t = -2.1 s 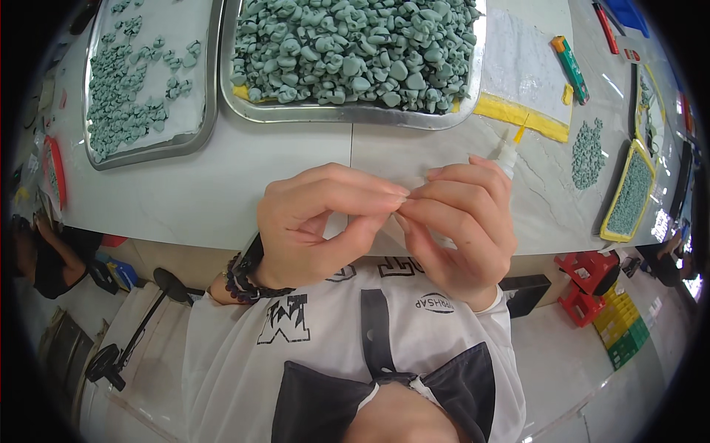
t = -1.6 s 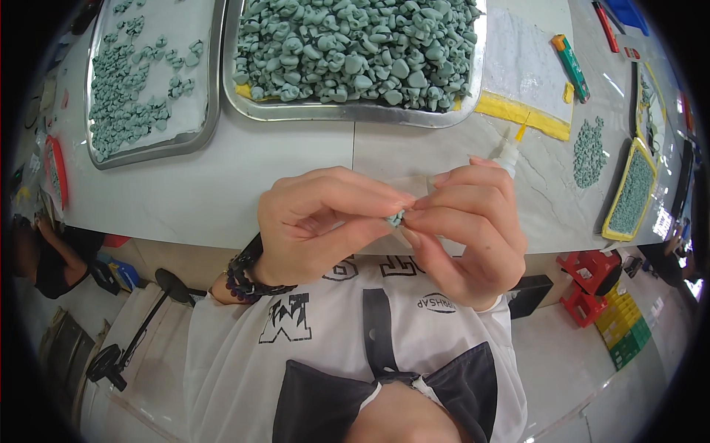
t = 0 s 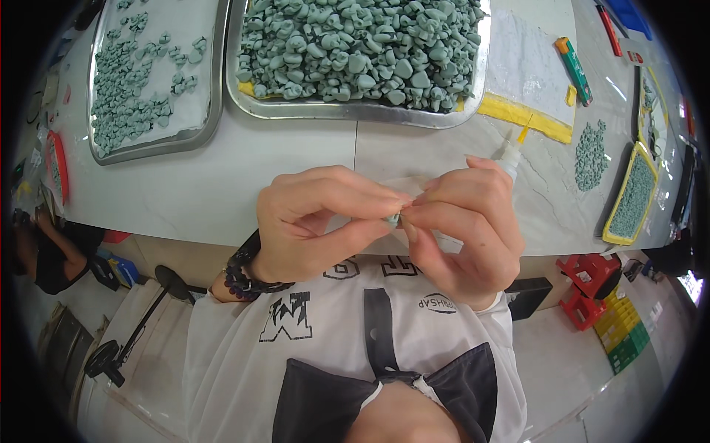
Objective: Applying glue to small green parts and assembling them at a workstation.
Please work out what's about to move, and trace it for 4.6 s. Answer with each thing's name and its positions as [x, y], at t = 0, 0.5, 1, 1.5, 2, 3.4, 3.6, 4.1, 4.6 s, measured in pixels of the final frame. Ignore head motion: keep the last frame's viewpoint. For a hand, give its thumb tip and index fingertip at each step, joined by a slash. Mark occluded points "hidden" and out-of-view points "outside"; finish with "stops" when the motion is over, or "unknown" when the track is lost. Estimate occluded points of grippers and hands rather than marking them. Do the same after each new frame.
small green molded part: hidden hidden hidden hidden hidden hidden hidden [395, 236] [421, 221]
white glue bottle with yellow nozzle: [505, 169] [505, 169] [505, 169] [505, 169] [505, 169] [505, 169] [505, 169] [500, 295] [473, 276]
left hand: [375, 227]/[391, 208] [375, 229]/[393, 206] [369, 226]/[387, 210] [366, 223]/[384, 211] [362, 215]/[386, 195] outside outside [404, 213]/[417, 202] [399, 224]/[409, 196]
right hand: [414, 222]/[418, 209] [411, 228]/[419, 213] [413, 224]/[415, 212] [410, 225]/[410, 212] [404, 222]/[407, 210] [534, 241]/[563, 214] [543, 208]/[574, 176] [417, 302]/[510, 268] [403, 242]/[442, 254]

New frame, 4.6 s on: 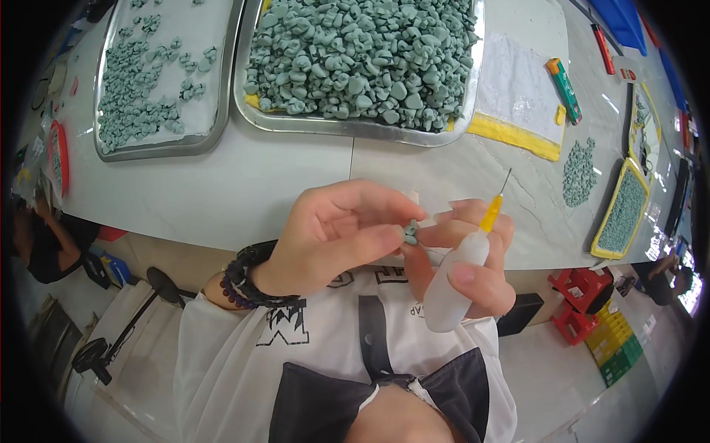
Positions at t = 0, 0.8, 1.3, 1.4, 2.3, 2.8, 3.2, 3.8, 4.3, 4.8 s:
small green molded part: [409, 233] [386, 208] [386, 211] [386, 211] [384, 210] [369, 214] [364, 214] [360, 209] [343, 211] [345, 205]
white glue bottle with yellow nozzle: [456, 282] [476, 282] [473, 277] [473, 276] [475, 276] [500, 202] [496, 186] stops
left hand: [389, 234]/[399, 209] [365, 210]/[382, 187] [367, 217]/[387, 189] [368, 218]/[386, 189] [365, 214]/[386, 189] [351, 221]/[372, 197] [349, 219]/[365, 197] [347, 205]/[357, 190] [330, 219]/[343, 194] [332, 211]/[344, 187]
right hand: [392, 252]/[427, 263] [490, 320]/[442, 242] [482, 310]/[436, 238] [482, 309]/[437, 237] [480, 306]/[441, 241] [490, 193]/[504, 163] [537, 195]/[543, 173] [596, 158]/[601, 156] [601, 170]/[606, 166] [594, 170]/[598, 165]

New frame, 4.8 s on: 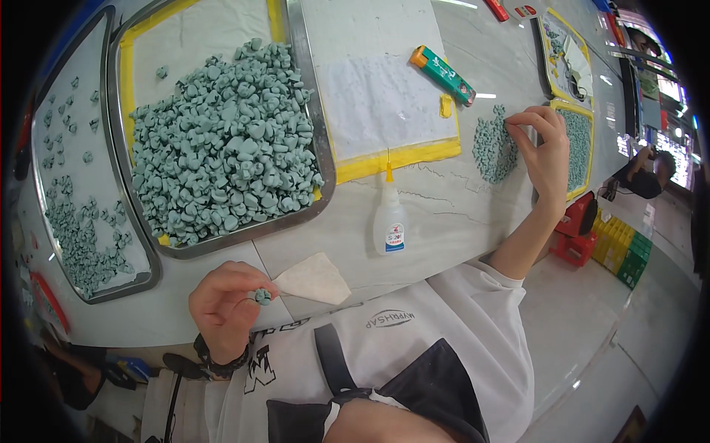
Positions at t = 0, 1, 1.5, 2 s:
small green molded part: [261, 296] [319, 325] [324, 328] [316, 316]
tiny green piece: [506, 121] [326, 319] hidden hidden
left hand: [253, 305]/[254, 282] [302, 326]/[308, 321] [306, 329]/[313, 324] [300, 322]/[306, 312]
right hand: [516, 131]/[519, 124] [328, 318]/[329, 313] [327, 326]/[337, 313] [325, 314]/[324, 310]

